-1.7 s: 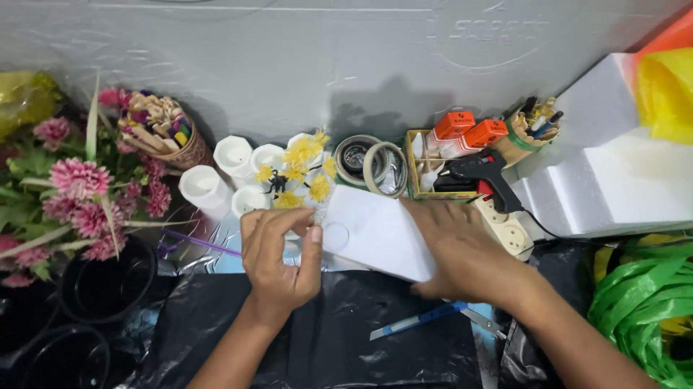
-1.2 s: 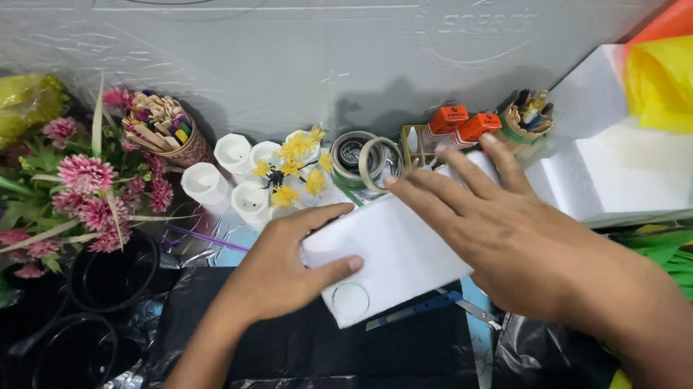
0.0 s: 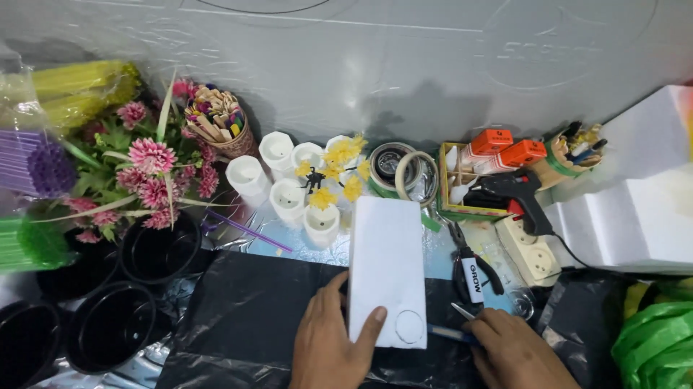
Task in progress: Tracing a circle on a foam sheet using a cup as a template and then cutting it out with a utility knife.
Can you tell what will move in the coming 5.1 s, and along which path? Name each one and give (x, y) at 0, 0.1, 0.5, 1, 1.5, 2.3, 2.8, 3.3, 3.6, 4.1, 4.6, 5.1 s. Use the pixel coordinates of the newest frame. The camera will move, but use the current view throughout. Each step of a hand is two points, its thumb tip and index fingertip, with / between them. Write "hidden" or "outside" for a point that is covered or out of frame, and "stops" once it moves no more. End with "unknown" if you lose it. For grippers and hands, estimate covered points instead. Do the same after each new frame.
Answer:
white foam block with a drawn circle: (388, 270) (389, 271) (394, 253) (394, 253) (394, 253) (383, 267) (387, 269) (389, 270) (393, 268) (385, 265) (377, 247) (375, 238)
blue utility knife: (455, 334) (454, 327) (443, 314) (448, 323) (456, 275) (440, 272) (446, 273) (445, 275) (446, 275) (433, 265) (444, 271) (472, 269)
white faceted plastic cup: (322, 225) (322, 225) (322, 225) (322, 225) (322, 225) (324, 219) (307, 235) (256, 211) (259, 204) stops
left hand: (380, 304)/(344, 274) (370, 307)/(343, 280) (332, 310)/(331, 296) (318, 330)/(320, 314) (335, 300)/(335, 281) (340, 239)/(306, 212) (318, 249)/(293, 221) (271, 222)/(242, 199) (279, 218)/(234, 190) (300, 206)/(294, 192) (356, 248)/(348, 228) (387, 266)/(334, 220)
right hand: (471, 350)/(461, 332) (470, 345)/(458, 322) (445, 325)/(447, 315) (430, 319)/(439, 319) (462, 292)/(467, 290) (417, 282)/(419, 256) (421, 284)/(422, 260) (421, 285)/(422, 261) (422, 284)/(423, 260) (414, 275)/(414, 252) (420, 312)/(425, 257) (466, 284)/(456, 253)

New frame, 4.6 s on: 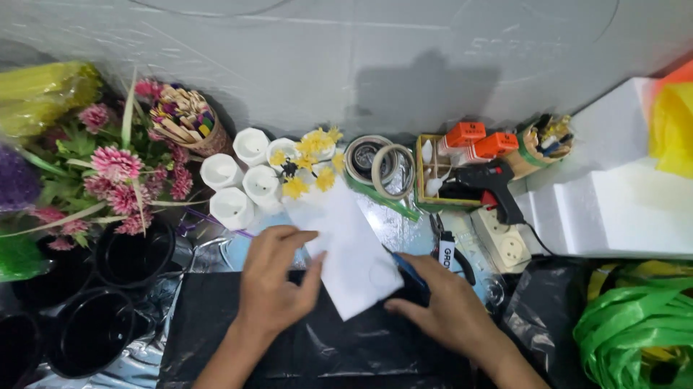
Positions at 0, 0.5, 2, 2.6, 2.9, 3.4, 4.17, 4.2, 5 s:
blue utility knife: (409, 270) (436, 268) (375, 286) (389, 253) (423, 258) (413, 287) (406, 286) stops
left hand: (321, 252)/(312, 233) (355, 266)/(302, 223) (335, 271)/(308, 223) (345, 309)/(315, 259) (333, 348)/(378, 250) (376, 300)/(379, 225) (371, 255)/(376, 229) stops
right hand: (388, 308)/(394, 254) (433, 280)/(425, 249) (389, 302)/(384, 295) (402, 270)/(399, 266) (432, 284)/(428, 270) (424, 307)/(417, 277) (418, 308)/(411, 276) stops

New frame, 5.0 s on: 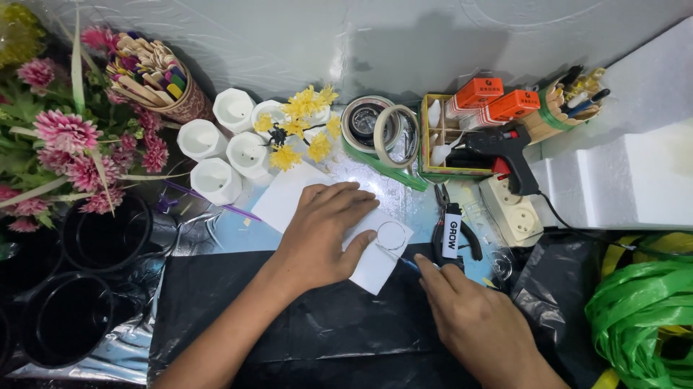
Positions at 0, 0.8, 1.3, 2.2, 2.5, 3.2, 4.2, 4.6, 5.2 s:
right hand: (425, 292)/(417, 256) (438, 297)/(417, 253) (435, 299)/(413, 254) (437, 293)/(414, 251) (440, 297)/(415, 253) (440, 296)/(417, 254) (446, 299)/(421, 258) (443, 299)/(419, 258) (435, 296)/(429, 266)

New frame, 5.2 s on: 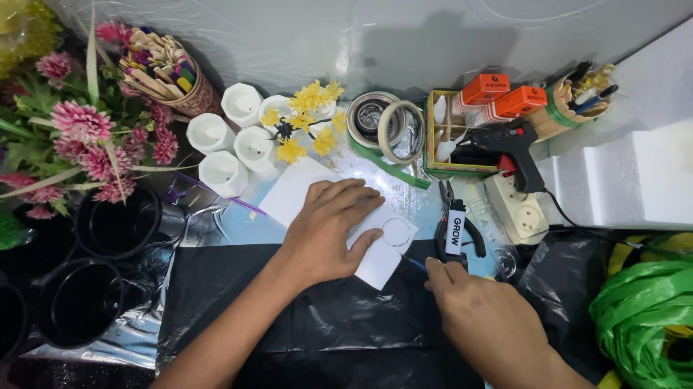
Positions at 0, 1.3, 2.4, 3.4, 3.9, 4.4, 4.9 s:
right hand: (436, 291)/(431, 261) (441, 294)/(420, 256) (431, 293)/(421, 259) (432, 294)/(426, 257) (442, 294)/(424, 256) (435, 290)/(418, 255) (429, 287)/(417, 258)

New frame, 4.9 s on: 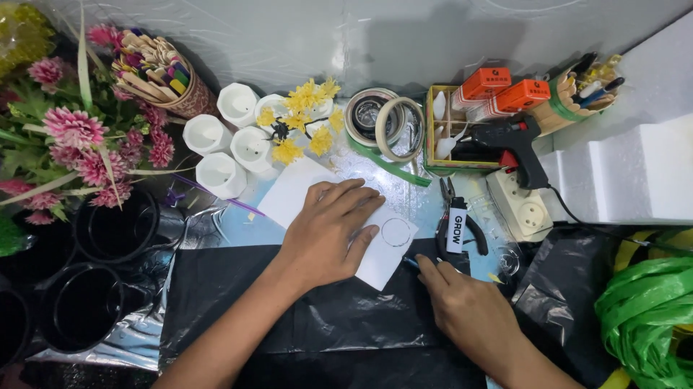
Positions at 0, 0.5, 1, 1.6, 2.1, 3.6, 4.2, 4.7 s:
white foam block with a drawn circle: (337, 220) (336, 222) (340, 225) (365, 237) (373, 256) (356, 237) (342, 228) (342, 223)
blue utility knife: (412, 263) (417, 267) (421, 266) (498, 280) (472, 269) (423, 242) (413, 240) (404, 234)
left hand: (376, 229)/(383, 201) (377, 231)/(383, 201) (379, 298)/(395, 200) (375, 298)/(393, 185) (369, 331)/(380, 184) (355, 318)/(376, 155) (334, 302)/(360, 150) (335, 299)/(360, 148)
right hand: (431, 287)/(419, 257) (432, 294)/(423, 260) (436, 291)/(427, 260) (548, 329)/(507, 270) (489, 302)/(479, 249) (436, 267)/(431, 224) (425, 263)/(419, 220) (415, 256)/(411, 215)

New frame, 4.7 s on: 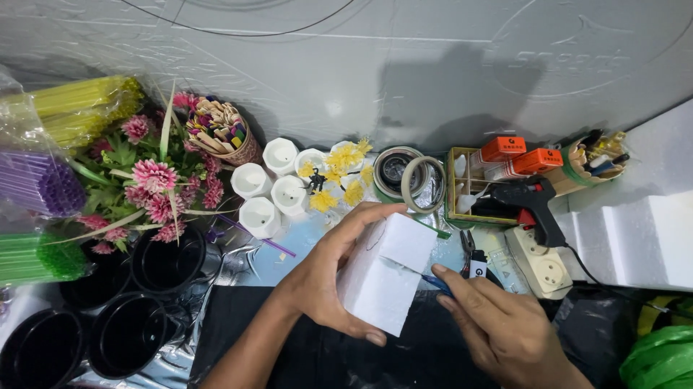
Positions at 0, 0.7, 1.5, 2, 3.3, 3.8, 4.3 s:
white foam block with a drawn circle: (387, 271) (388, 274) (386, 273) (384, 276) (373, 280) (386, 279) (395, 281)
blue utility knife: (434, 282) (442, 281) (437, 280) (440, 283) (454, 273) hidden hidden
left hand: (380, 339)/(402, 207) (392, 344)/(407, 210) (387, 340)/(403, 207) (387, 343)/(403, 208) (378, 354)/(399, 214) (387, 350)/(384, 194) (425, 338)/(404, 213)
right hand: (444, 304)/(441, 265) (456, 307)/(441, 269) (444, 300)/(432, 264) (441, 299)/(439, 272) (440, 294)/(437, 271) (456, 283)/(453, 272) (464, 277)/(466, 258)

